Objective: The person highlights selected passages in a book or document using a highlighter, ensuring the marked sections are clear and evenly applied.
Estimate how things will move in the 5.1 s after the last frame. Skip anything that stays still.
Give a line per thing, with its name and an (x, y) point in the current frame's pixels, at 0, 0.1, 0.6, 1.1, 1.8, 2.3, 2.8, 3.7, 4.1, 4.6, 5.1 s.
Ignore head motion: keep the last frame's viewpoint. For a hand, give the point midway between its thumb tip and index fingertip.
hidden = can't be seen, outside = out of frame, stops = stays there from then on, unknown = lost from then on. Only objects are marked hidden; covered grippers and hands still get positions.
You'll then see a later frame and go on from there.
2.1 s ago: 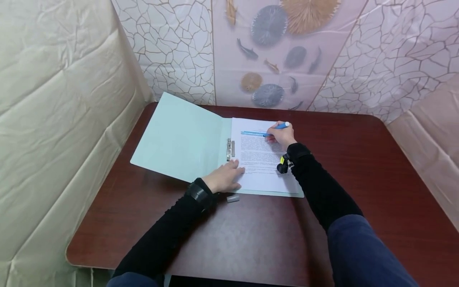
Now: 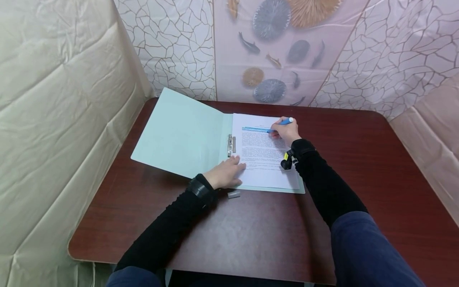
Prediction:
blue highlighter: (281, 124) (281, 124) (282, 124) (282, 125) (285, 125) (286, 125) (287, 124) (289, 125) stops
right hand: (276, 127) (277, 127) (278, 127) (278, 127) (280, 127) (281, 127) (282, 127) (284, 127) stops

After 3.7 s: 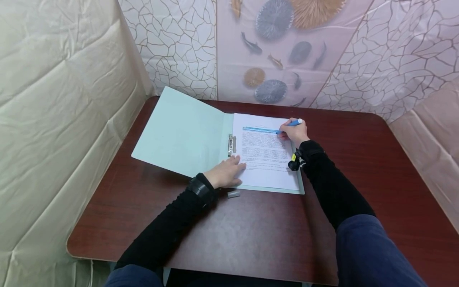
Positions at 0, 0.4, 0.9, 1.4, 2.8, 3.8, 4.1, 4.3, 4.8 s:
blue highlighter: (290, 126) (291, 125) (292, 126) (293, 126) (296, 126) (292, 121) (272, 122) (260, 122) (257, 123)
right hand: (285, 128) (286, 128) (287, 128) (288, 128) (291, 128) (285, 121) (266, 122) (257, 122) (253, 123)

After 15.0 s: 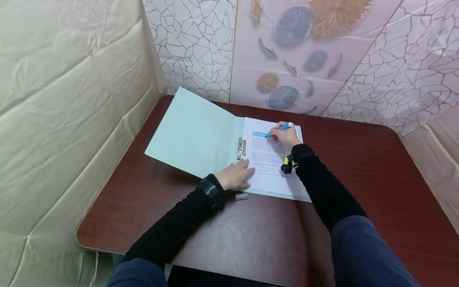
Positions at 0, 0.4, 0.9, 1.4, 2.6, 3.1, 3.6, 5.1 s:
right hand: (274, 131) (275, 132) (276, 132) (277, 132) (279, 132) (280, 132) (281, 132) (284, 132)

